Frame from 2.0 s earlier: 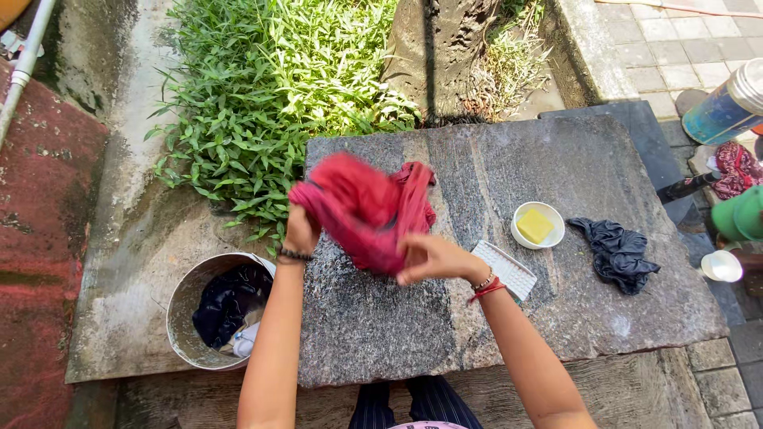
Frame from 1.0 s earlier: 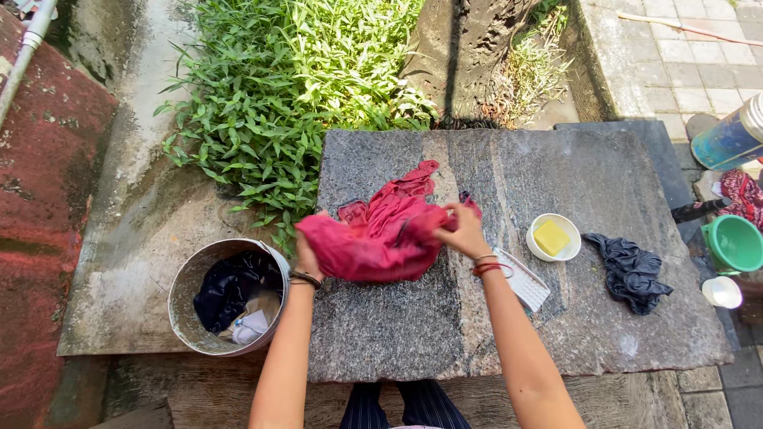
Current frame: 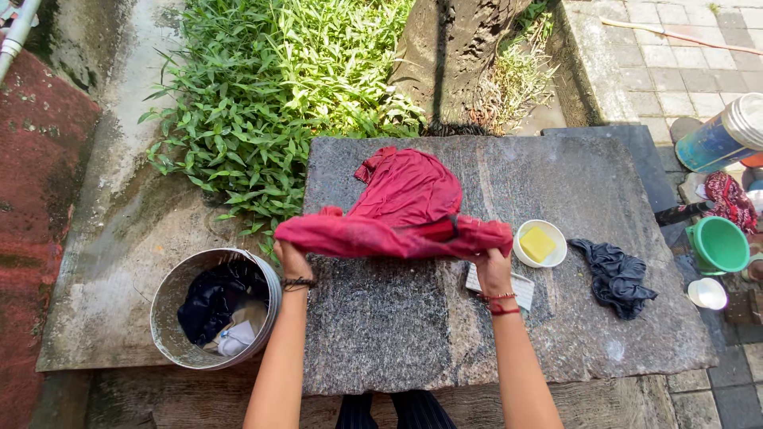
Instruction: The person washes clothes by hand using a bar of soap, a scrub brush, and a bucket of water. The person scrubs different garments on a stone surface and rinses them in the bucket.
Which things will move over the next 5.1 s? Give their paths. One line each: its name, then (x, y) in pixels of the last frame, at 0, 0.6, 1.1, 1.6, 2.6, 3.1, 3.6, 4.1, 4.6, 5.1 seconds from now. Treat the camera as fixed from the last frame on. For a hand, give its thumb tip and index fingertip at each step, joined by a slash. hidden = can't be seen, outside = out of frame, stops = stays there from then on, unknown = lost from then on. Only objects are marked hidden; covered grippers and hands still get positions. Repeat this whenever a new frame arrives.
red garment: (399, 214) (402, 246) (391, 267) (385, 268) (395, 260) (406, 251) (399, 240) stops
yellow soap bar: (536, 244) (536, 244) (536, 244) (536, 244) (536, 244) (536, 244) (536, 244) (536, 244) (523, 231) (519, 239)
left hand: (280, 229)/(298, 218) (351, 241)/(337, 229) (366, 242)/(356, 236) (358, 260)/(344, 252) (362, 251)/(353, 234) (374, 235)/(356, 227) (341, 210)/(331, 205) (392, 280)/(380, 247) (392, 317)/(384, 291) (390, 309)/(384, 295)
right hand: (490, 242)/(491, 227) (436, 220)/(450, 207) (419, 252)/(408, 245) (396, 213)/(395, 208) (400, 208)/(413, 206) (476, 134)/(484, 124) (405, 259)/(422, 232) (429, 300)/(438, 273) (507, 231)/(528, 223) (510, 245)/(524, 234)

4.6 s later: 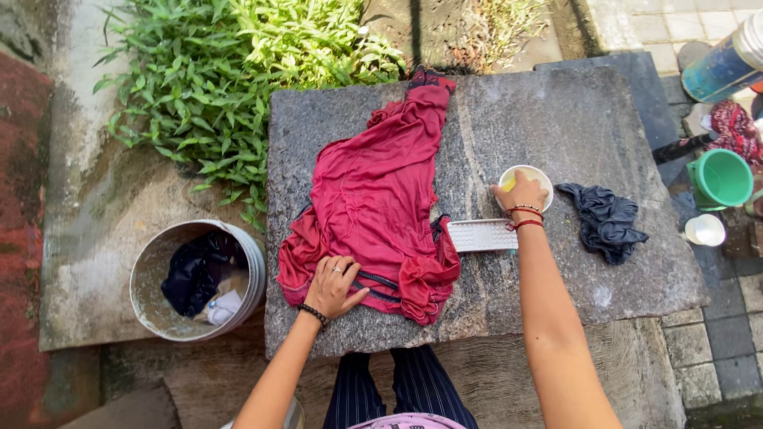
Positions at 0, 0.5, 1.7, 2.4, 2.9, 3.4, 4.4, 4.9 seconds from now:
yellow soap bar: (510, 186) (507, 195) (361, 206) (377, 140) (386, 140) (380, 189) (462, 202) (480, 227)
white scrub brush: (482, 235) (482, 235) (482, 235) (482, 235) (482, 235) (482, 235) (482, 235) (502, 248)
left hand: (366, 289)/(357, 263) (364, 280)/(357, 267) (360, 287)/(351, 292) (358, 295)/(350, 298) (357, 293)/(349, 298) (346, 295)/(336, 298) (393, 230)/(392, 232) (410, 236)/(412, 240)
right hand: (494, 187)/(517, 176) (498, 202)/(514, 188) (349, 228)/(355, 211) (363, 152)/(377, 139) (372, 148)/(388, 140) (374, 207)/(375, 186) (447, 204)/(456, 183) (471, 230)/(470, 208)

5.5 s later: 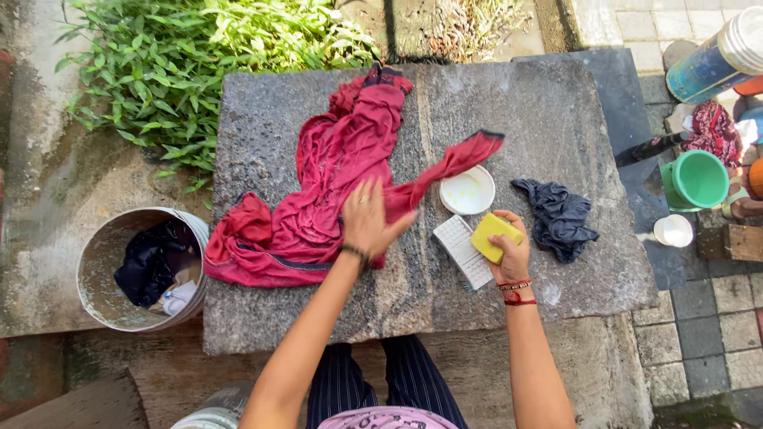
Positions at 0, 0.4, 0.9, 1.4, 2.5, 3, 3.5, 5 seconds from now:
red garment: (328, 191) (343, 194) (340, 195) (340, 198) (323, 193) (341, 185) (350, 195) (362, 184)
yellow soap bar: (495, 237) (431, 209) (362, 191) (368, 173) (334, 178) (335, 177) (298, 155) (365, 194)
left hand: (414, 216)/(377, 178) (345, 266)/(338, 265) (357, 277)/(347, 277) (354, 283)/(347, 279) (294, 247)/(282, 230) (308, 207)/(276, 171) (304, 257)/(293, 253) (295, 206)/(279, 192)
right hand: (491, 238)/(498, 213) (430, 208)/(436, 186) (359, 203)/(369, 190) (366, 190)/(377, 177) (345, 198)/(344, 177) (348, 197)/(346, 173) (308, 173)/(316, 163) (378, 206)/(379, 188)

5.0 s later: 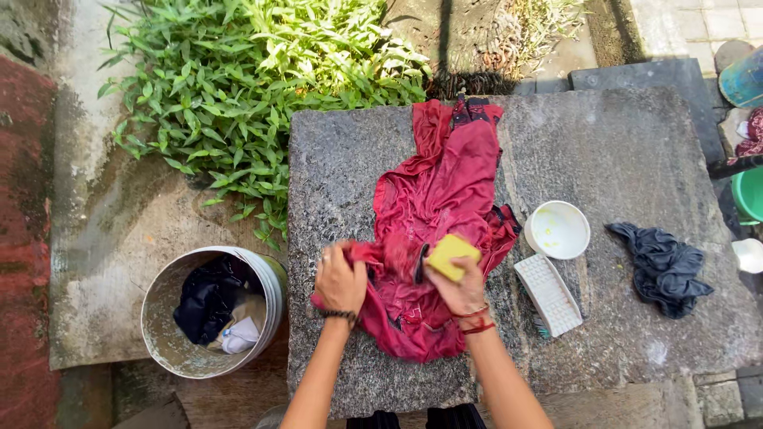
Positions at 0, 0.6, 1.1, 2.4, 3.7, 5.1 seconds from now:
red garment: (432, 232) (392, 235) (380, 250) (390, 231) (409, 235) (440, 147)
yellow soap bar: (452, 256) (507, 195) (405, 192) (495, 202) (574, 230) (574, 230)
left hand: (359, 256)/(340, 240) (406, 280)/(401, 274) (398, 307)/(387, 299) (369, 221)/(364, 223) (350, 278)/(366, 287) (359, 153)/(360, 142)
right hand: (454, 259)/(450, 236) (473, 195)/(492, 176) (397, 208)/(406, 192) (498, 194)/(500, 180) (492, 143)/(489, 127) (568, 112)/(547, 98)

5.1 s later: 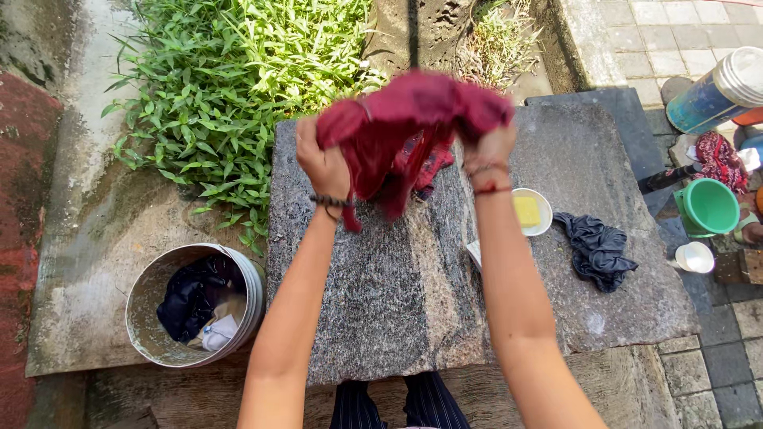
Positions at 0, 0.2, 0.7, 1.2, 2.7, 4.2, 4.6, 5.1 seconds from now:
red garment: (399, 131) (426, 68) (369, 220) (362, 225) (357, 228) (355, 238) (355, 237) (369, 235)
yellow soap bar: (525, 212) (525, 212) (525, 212) (525, 212) (525, 212) (373, 255) (344, 229) (325, 275)
left hand: (328, 127)/(328, 118) (304, 72)/(302, 64) (304, 292)/(303, 287) (355, 210)/(336, 199) (325, 279)/(317, 285) (376, 335)/(364, 321) (381, 338)/(371, 323) (381, 335)/(373, 320)
right hand: (507, 106)/(491, 96) (575, 43)/(563, 17) (444, 257)/(424, 253) (384, 198)/(397, 186) (393, 323)/(386, 300) (369, 273)/(374, 259) (342, 243)/(352, 230) (330, 280)/(327, 268)

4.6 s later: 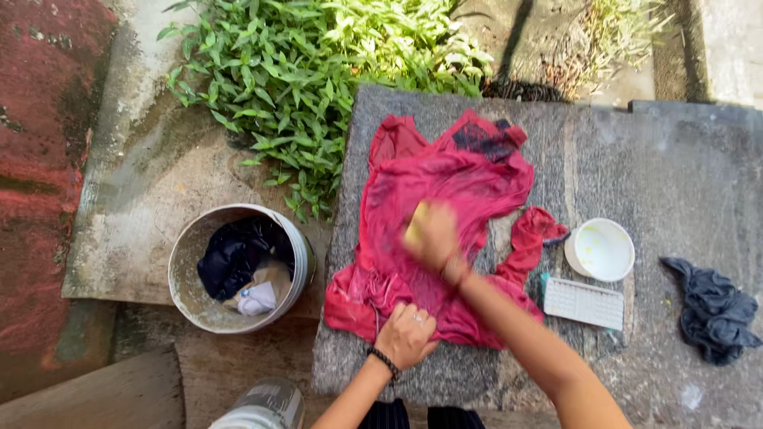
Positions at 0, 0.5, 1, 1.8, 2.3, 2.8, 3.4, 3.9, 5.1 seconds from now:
red garment: (423, 232) (437, 232) (436, 221) (442, 226) (443, 225) (439, 228) (438, 236) (440, 227) (454, 222)
yellow soap bar: (417, 224) (385, 270) (373, 241) (434, 214) (357, 220) (401, 202) (491, 175) (492, 260) (587, 254)
left hand: (436, 349)/(429, 332) (434, 344)/(429, 327) (434, 340)/(426, 323) (438, 327)/(428, 304) (410, 271)/(396, 278) (402, 274)/(393, 282) (400, 274)/(390, 280) (389, 262)/(381, 269) (408, 282)/(392, 277)
right hand: (405, 235)/(419, 223) (384, 271)/(383, 258) (363, 258)/(370, 236) (421, 232)/(433, 212) (356, 233)/(363, 215) (385, 222)/(403, 208) (473, 187)/(481, 174) (475, 270)/(483, 252) (564, 256)/(580, 240)

